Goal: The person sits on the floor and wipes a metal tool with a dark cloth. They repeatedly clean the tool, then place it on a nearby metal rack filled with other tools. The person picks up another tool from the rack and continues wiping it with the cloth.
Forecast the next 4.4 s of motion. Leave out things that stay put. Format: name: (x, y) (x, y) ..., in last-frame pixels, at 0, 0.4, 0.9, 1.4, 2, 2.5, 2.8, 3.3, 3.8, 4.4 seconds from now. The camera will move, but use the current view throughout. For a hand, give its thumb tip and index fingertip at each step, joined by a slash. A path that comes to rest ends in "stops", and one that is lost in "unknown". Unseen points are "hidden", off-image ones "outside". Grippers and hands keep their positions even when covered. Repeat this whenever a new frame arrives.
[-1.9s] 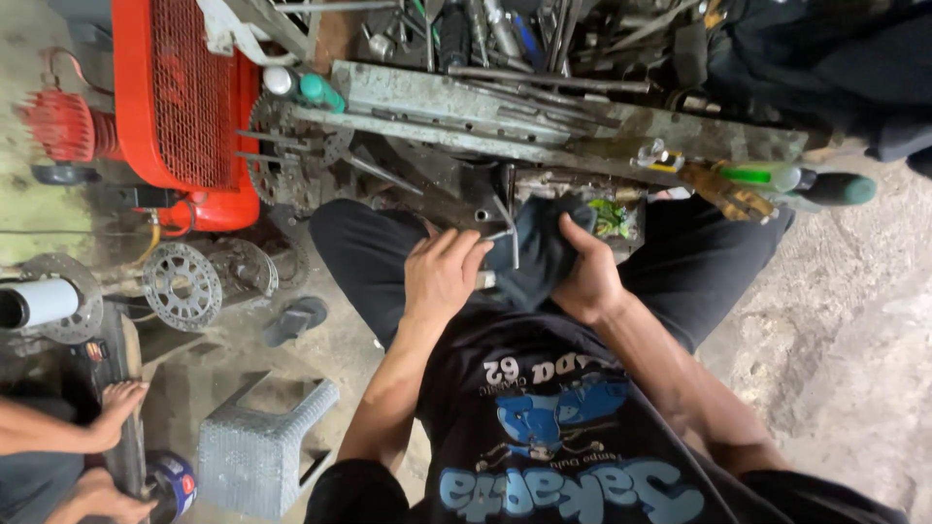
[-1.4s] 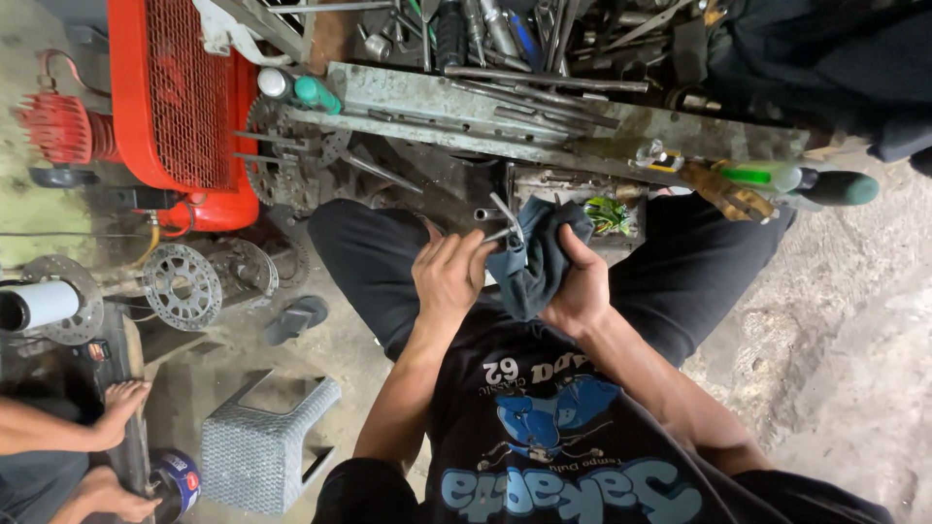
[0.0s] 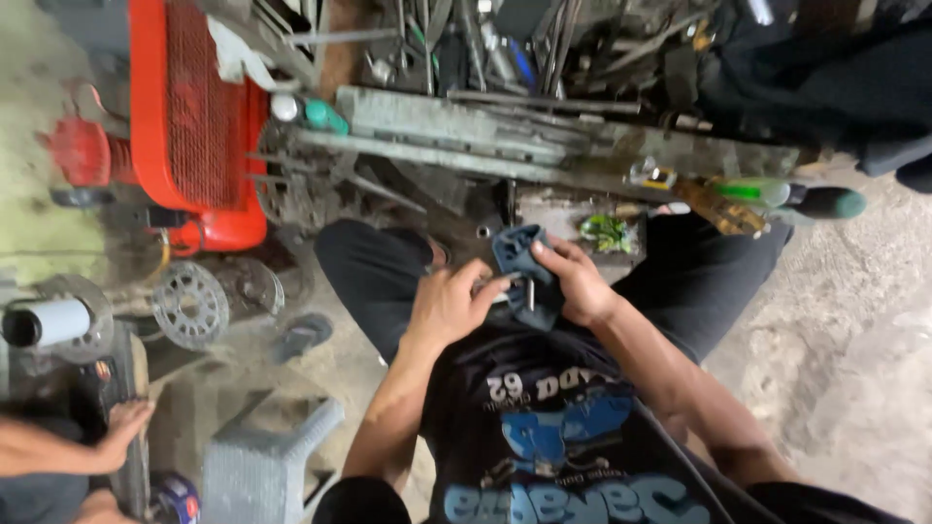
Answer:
dark blue-grey cloth: (527, 274) (538, 252) (531, 256) (540, 287) (534, 244) (529, 265) (513, 297) (559, 257) (552, 244) (523, 278)
thin Y-shaped metal wrench: (521, 282) (529, 293) (475, 261) (500, 265) (498, 273) (511, 261) (483, 312) (465, 242) (500, 258) (500, 269)
left hand: (505, 281)/(487, 279) (507, 307)/(497, 306) (452, 272)/(467, 293) (487, 273)/(487, 298) (506, 295)/(500, 250) (518, 261)/(511, 254) (495, 242)/(485, 195) (461, 247)/(474, 256) (490, 262)/(498, 290) (504, 286)/(509, 288)
right hand: (536, 245)/(516, 241) (557, 217)/(536, 224) (527, 259)/(520, 252) (541, 231)/(504, 258) (526, 249)/(532, 231) (517, 279)/(526, 249) (506, 314)/(507, 281) (557, 260)/(568, 236) (545, 251)/(570, 226) (518, 286)/(518, 267)

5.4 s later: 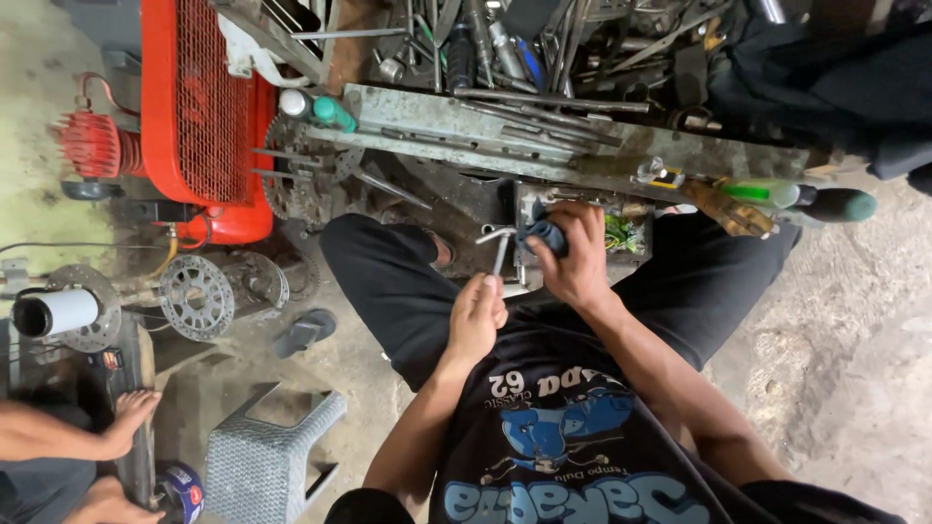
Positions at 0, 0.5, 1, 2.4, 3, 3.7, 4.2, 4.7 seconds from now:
dark blue-grey cloth: (543, 236) (533, 239) (545, 280) (533, 244) (541, 255) (537, 248) (535, 253) (532, 246)
thin Y-shaped metal wrench: (504, 239) (499, 242) (511, 244) (525, 280) (522, 255) (512, 245) (505, 245) (511, 262)
left hand: (487, 278)/(500, 295) (478, 282)/(489, 300) (487, 278)/(490, 299) (498, 295)/(491, 329) (495, 283)/(491, 314) (489, 270)/(479, 292) (484, 271)/(478, 286) (495, 286)/(481, 303)
right hand: (531, 239)/(552, 216) (519, 249)/(533, 225) (549, 216)/(517, 247) (523, 248)/(531, 246) (560, 220)/(545, 219) (520, 260)/(537, 238) (521, 265)/(535, 238) (514, 255)/(528, 229)

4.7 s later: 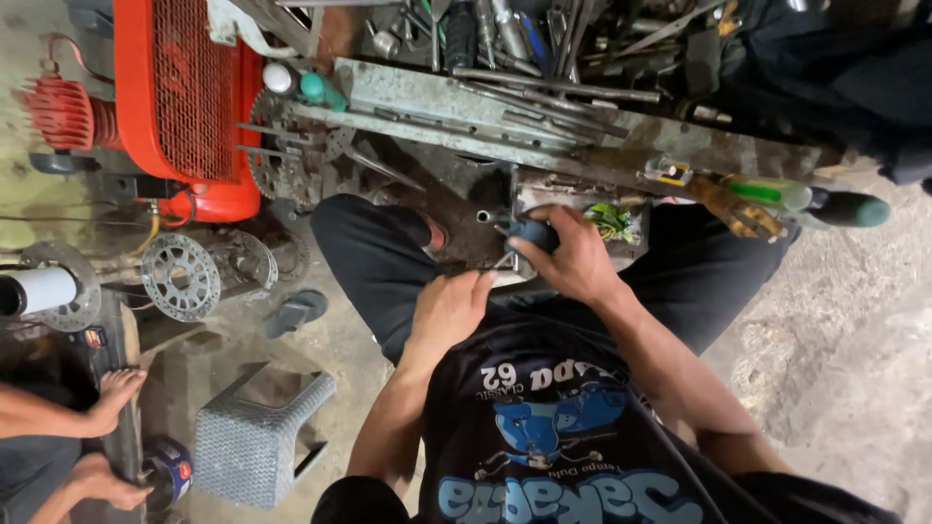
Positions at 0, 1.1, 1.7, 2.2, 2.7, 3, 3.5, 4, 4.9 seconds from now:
dark blue-grey cloth: (533, 236) (531, 244) (529, 250) (524, 264) (525, 237) (526, 254) (515, 261) (525, 274) (539, 263)
thin Y-shaped metal wrench: (511, 252) (519, 246) (516, 226) (502, 235) (505, 269) (499, 276) (493, 264) (503, 282) (521, 261)
left hand: (493, 275)/(478, 292) (495, 274)/(492, 285) (514, 266)/(512, 273) (477, 246)/(476, 236) (529, 278)/(524, 270) (518, 282)/(508, 263) (513, 259)/(498, 253) (510, 253)/(511, 246) (511, 278)/(503, 289)
right hand: (514, 245)/(530, 218) (572, 194)/(522, 204) (531, 232)/(519, 213) (520, 248)/(515, 237) (516, 245)/(530, 229) (517, 270)/(524, 248) (498, 279)/(514, 245) (513, 290)/(532, 213) (530, 275)/(533, 200)

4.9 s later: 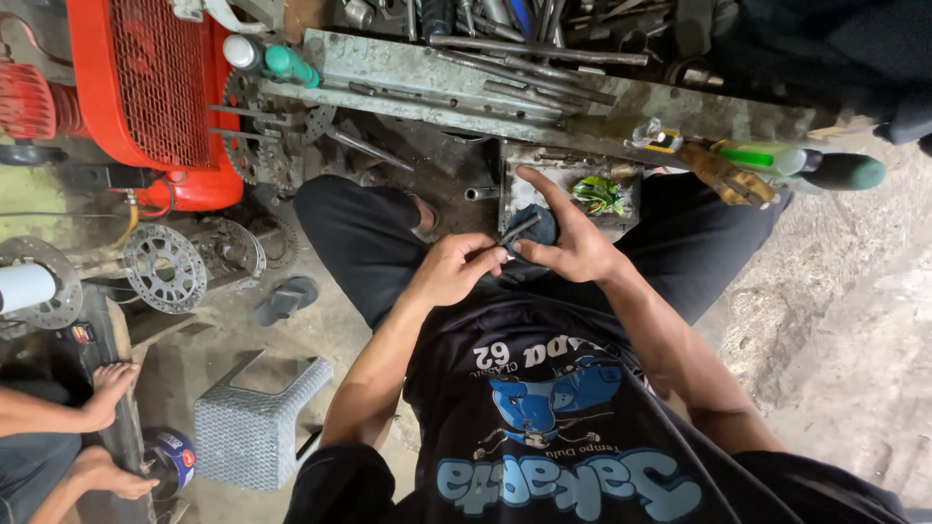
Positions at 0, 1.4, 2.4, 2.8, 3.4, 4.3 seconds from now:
dark blue-grey cloth: (532, 237) (526, 223) (502, 245) (501, 235) (489, 232) (548, 188)
thin Y-shaped metal wrench: (513, 236) (499, 215) (425, 205) (381, 190) (403, 182) (429, 134)
left hand: (503, 255)/(496, 266) (482, 231)/(495, 242) (433, 212)/(440, 200) (390, 200)/(400, 191) (416, 201)/(429, 193) (455, 107)/(465, 83)
right hand: (523, 250)/(523, 171) (502, 238)/(515, 189) (485, 253)/(497, 223) (481, 250)/(502, 211) (471, 249)/(484, 211) (529, 191)/(540, 174)

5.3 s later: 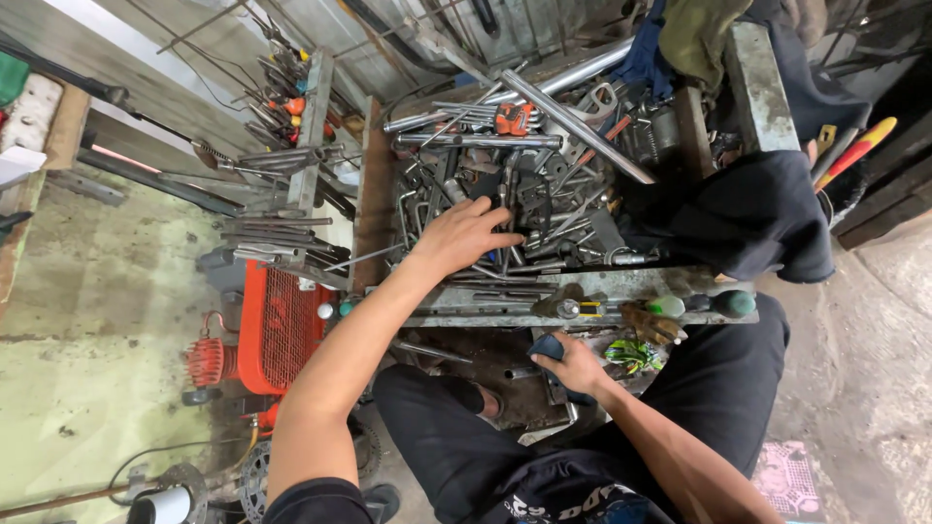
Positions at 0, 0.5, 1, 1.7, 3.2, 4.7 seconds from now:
dark blue-grey cloth: (549, 351) (547, 355) (545, 361) (560, 380) (546, 373) (591, 351)
left hand: (487, 240)/(519, 242) (479, 245)/(518, 237) (462, 316)/(463, 307) (548, 394)/(546, 387) (556, 462)/(570, 456) (253, 173)/(257, 175)
right hand: (534, 359)/(544, 350) (535, 363)/(541, 356) (530, 365)/(538, 359) (563, 359)/(552, 349) (552, 361)/(547, 359) (594, 347)/(591, 346)

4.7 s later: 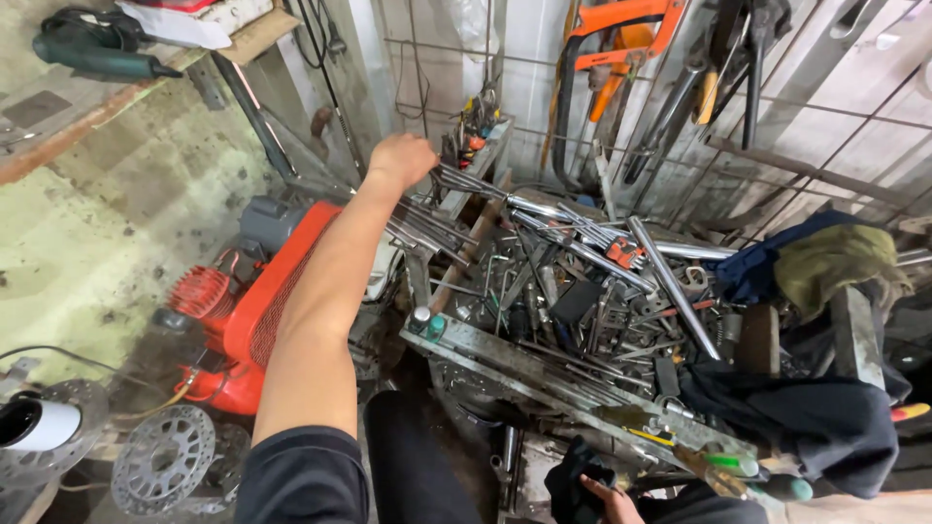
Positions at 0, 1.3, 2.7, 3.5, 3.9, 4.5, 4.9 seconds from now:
dark blue-grey cloth: (580, 480) (536, 467) (478, 476) (475, 481) (487, 466) (494, 480) (484, 473)
Y-shaped socket wrench: (430, 169) (437, 416) (452, 454) (468, 448) (482, 441) (480, 459) (470, 438)
left hand: (424, 165)/(422, 168) (405, 425)/(403, 413) (444, 453)/(445, 444) (471, 438)/(469, 418) (466, 448)/(468, 449) (457, 465)/(481, 450) (470, 421)/(467, 410)
right hand: (586, 478)/(579, 476) (576, 493)/(560, 478) (487, 468)/(475, 457) (484, 489)/(484, 466) (495, 455)/(502, 442) (495, 478)/(496, 468) (489, 486)/(493, 471)

